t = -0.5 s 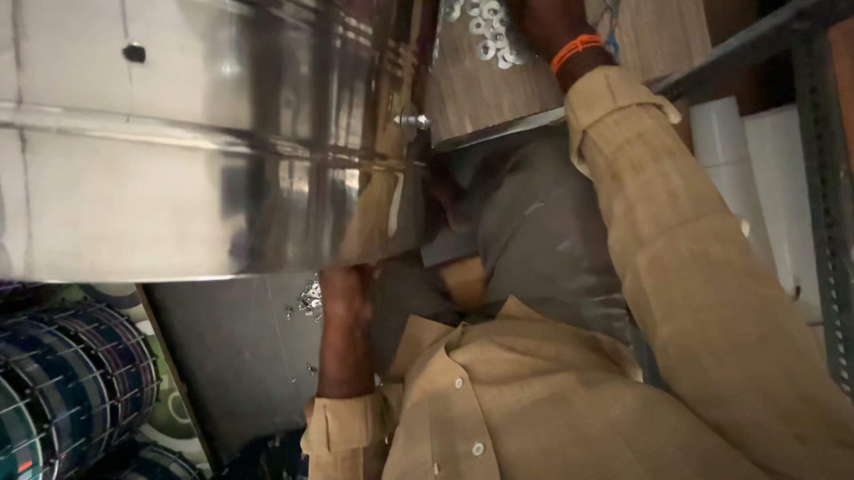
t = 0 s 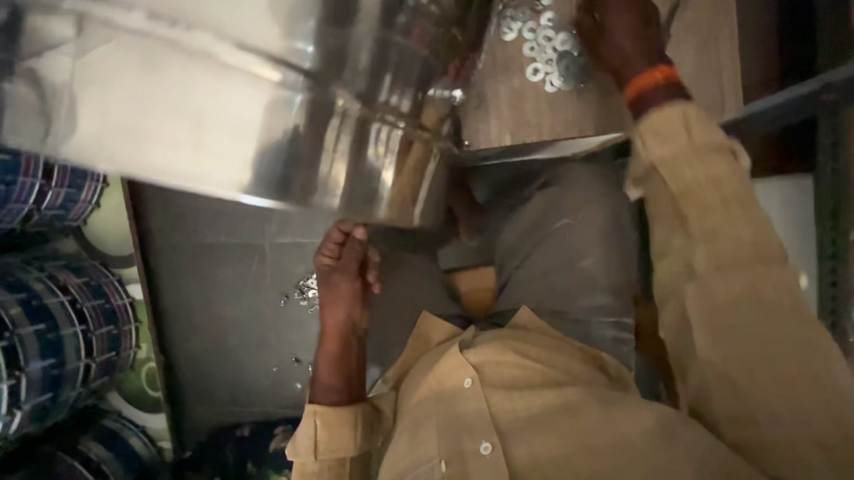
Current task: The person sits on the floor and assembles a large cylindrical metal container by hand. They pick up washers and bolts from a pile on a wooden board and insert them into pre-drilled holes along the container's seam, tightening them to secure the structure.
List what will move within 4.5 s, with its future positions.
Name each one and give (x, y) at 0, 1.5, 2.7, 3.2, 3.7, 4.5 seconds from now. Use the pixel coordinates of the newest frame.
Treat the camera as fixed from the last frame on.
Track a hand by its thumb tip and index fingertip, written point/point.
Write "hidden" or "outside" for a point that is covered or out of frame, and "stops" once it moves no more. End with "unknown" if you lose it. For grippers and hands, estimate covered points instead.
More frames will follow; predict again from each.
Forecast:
large shiny steel cylinder: (240, 93) (240, 93) (240, 93) (240, 93) (240, 93) (287, 77)
flat metal washer: hidden (163, 229) (401, 302) (491, 245) (535, 227) (607, 107)
small metal bolt: hidden (439, 292) (408, 299) (485, 245) (531, 227) (606, 104)
left hand: (363, 237)/(367, 232) (170, 235)/(178, 242) (387, 316)/(390, 299) (363, 310)/(370, 302) (356, 381)/(367, 351) (463, 229)/(443, 210)

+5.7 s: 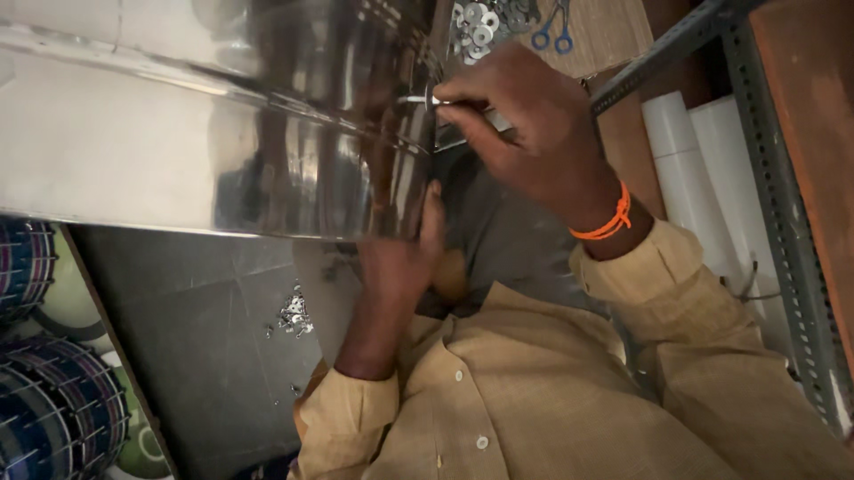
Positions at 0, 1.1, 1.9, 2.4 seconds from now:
large shiny steel cylinder: (220, 113) (229, 101) (231, 91) (190, 65)
flat metal washer: (430, 99) (501, 41) hidden hidden
small metal bolt: (422, 99) (496, 43) hidden hidden
blue-handled scissors: (555, 25) hidden (554, 7) outside
left hand: (434, 193)/(430, 179) (437, 186)/(425, 176) (428, 200)/(423, 183) (418, 209)/(414, 186)
right hand: (446, 111)/(451, 91) (514, 50)/(520, 37) (546, 25)/(568, 5) (539, 9)/outside

